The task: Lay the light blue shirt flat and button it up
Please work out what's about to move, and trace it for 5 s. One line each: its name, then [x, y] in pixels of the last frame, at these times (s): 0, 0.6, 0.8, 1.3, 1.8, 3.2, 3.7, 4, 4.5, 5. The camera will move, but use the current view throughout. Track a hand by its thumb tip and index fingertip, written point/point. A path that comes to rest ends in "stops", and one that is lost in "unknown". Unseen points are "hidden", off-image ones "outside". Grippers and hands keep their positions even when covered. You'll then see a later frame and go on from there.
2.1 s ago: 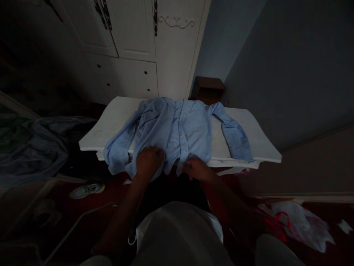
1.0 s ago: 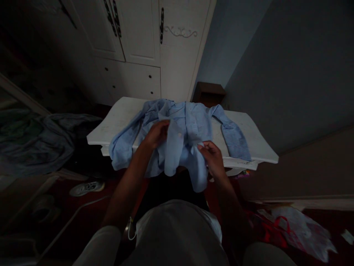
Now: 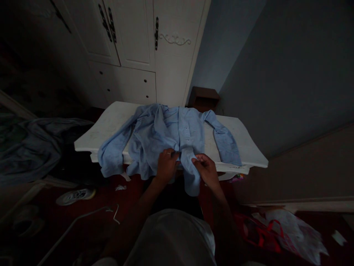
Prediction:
left hand: [179, 161]/[180, 153] [170, 166]/[173, 161] [171, 166]/[174, 162] [174, 166]/[175, 162] [172, 163]/[175, 161] [172, 161]/[172, 157] [172, 163]/[173, 158] [175, 164]/[172, 157] [173, 164]/[172, 161] [173, 165]/[174, 159]
right hand: [193, 159]/[194, 161] [177, 164]/[176, 167] [177, 164]/[174, 164] [177, 165]/[174, 163] [177, 164]/[175, 161] [175, 165]/[172, 158] [176, 163]/[174, 160] [176, 164]/[174, 162] [177, 166]/[176, 163] [177, 164]/[174, 155]

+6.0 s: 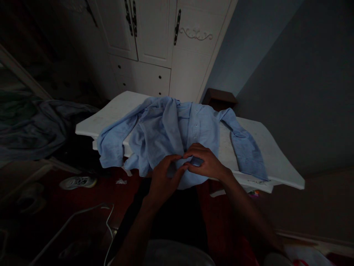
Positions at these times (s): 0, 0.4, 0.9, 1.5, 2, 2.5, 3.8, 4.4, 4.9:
left hand: [185, 166]/[181, 158] [180, 167]/[177, 158] [177, 168]/[176, 163] [176, 167]/[175, 164] [175, 163]/[171, 159] [174, 163]/[170, 163] [176, 170]/[177, 172] [177, 170]/[173, 167] [177, 165]/[171, 165]
right hand: [183, 164]/[182, 161] [182, 165]/[179, 163] [183, 165]/[178, 164] [183, 162]/[176, 162] [182, 156]/[177, 158] [180, 163]/[177, 161] [183, 166]/[180, 167] [183, 163]/[180, 166] [188, 162]/[187, 161]

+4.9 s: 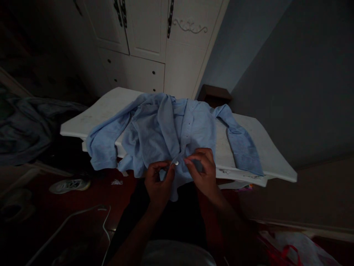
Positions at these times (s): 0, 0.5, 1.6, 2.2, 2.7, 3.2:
light blue shirt: [173, 136] [173, 136] [173, 137] [172, 142] [171, 145] [171, 139]
right hand: [185, 161]/[184, 161] [181, 166]/[179, 169] [180, 169]/[178, 173] unknown

